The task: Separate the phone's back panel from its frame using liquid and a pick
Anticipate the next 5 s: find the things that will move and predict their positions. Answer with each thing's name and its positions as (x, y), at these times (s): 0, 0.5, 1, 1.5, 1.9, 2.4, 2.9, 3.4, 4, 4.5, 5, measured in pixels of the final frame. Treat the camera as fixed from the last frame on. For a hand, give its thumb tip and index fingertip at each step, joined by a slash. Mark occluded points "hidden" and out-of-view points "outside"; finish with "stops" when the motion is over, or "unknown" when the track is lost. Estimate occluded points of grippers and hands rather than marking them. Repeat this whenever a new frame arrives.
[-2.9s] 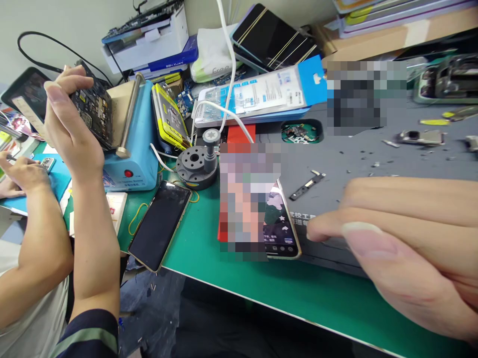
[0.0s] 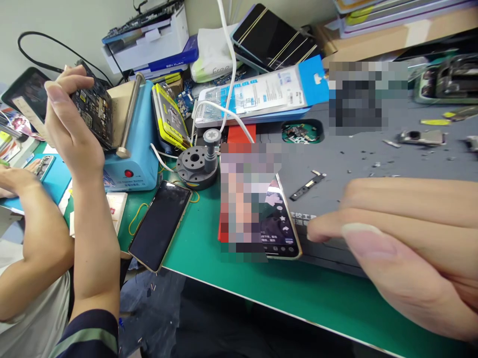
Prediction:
right hand: (354, 231)/(319, 243) (353, 228)/(316, 241) (349, 229)/(314, 241) (353, 231)/(321, 243) (350, 230)/(318, 243) (353, 232)/(322, 243) (352, 231)/(320, 243) (351, 231)/(322, 244) (357, 231)/(324, 246) (348, 230)/(320, 245) (344, 228)/(318, 245)

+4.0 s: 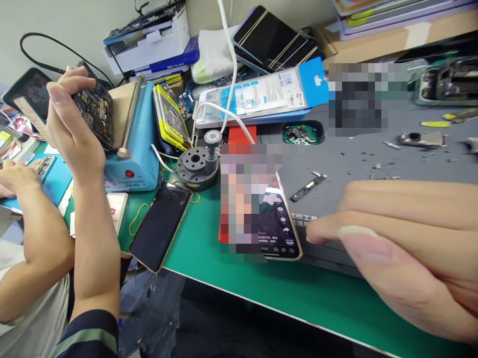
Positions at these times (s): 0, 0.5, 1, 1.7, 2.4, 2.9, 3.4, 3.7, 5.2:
left hand: (46, 102)/(91, 85) (48, 100)/(93, 85) (48, 100)/(93, 86) (49, 97)/(94, 85) (50, 101)/(94, 85) (42, 88)/(94, 84) (33, 102)/(93, 84) (39, 95)/(93, 85) (38, 91)/(89, 89)
right hand: (358, 232)/(325, 247) (349, 232)/(321, 246) (345, 229)/(319, 247) (350, 232)/(321, 246) (350, 231)/(320, 246) (348, 233)/(318, 244) (349, 232)/(318, 244) (354, 234)/(323, 247) unknown

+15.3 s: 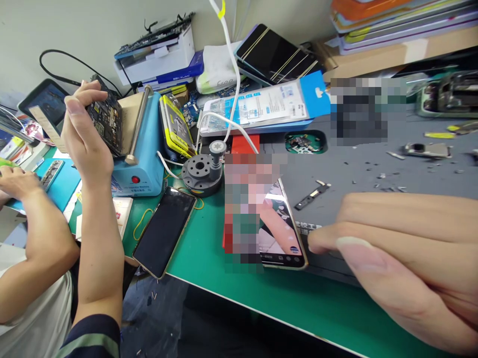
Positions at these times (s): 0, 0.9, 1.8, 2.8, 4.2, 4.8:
right hand: (348, 244)/(316, 253) (344, 241)/(322, 255) (348, 227)/(313, 244) (344, 218)/(285, 225) (318, 209)/(281, 220) (334, 230)/(282, 230)

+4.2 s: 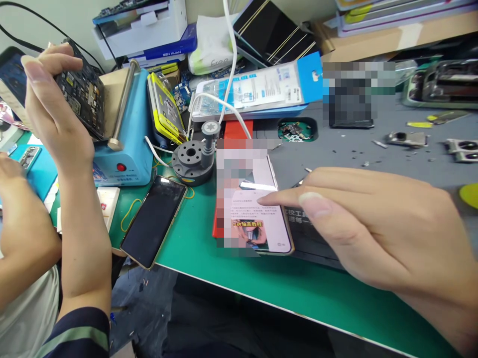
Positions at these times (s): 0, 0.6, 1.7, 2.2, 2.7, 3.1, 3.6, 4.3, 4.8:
right hand: (311, 195)/(271, 208) (326, 216)/(272, 218) (336, 234)/(285, 238) (335, 234)/(285, 238) (334, 236)/(284, 238) (327, 223)/(277, 224) (330, 220)/(280, 222) (327, 221)/(281, 225) (328, 223)/(279, 226)

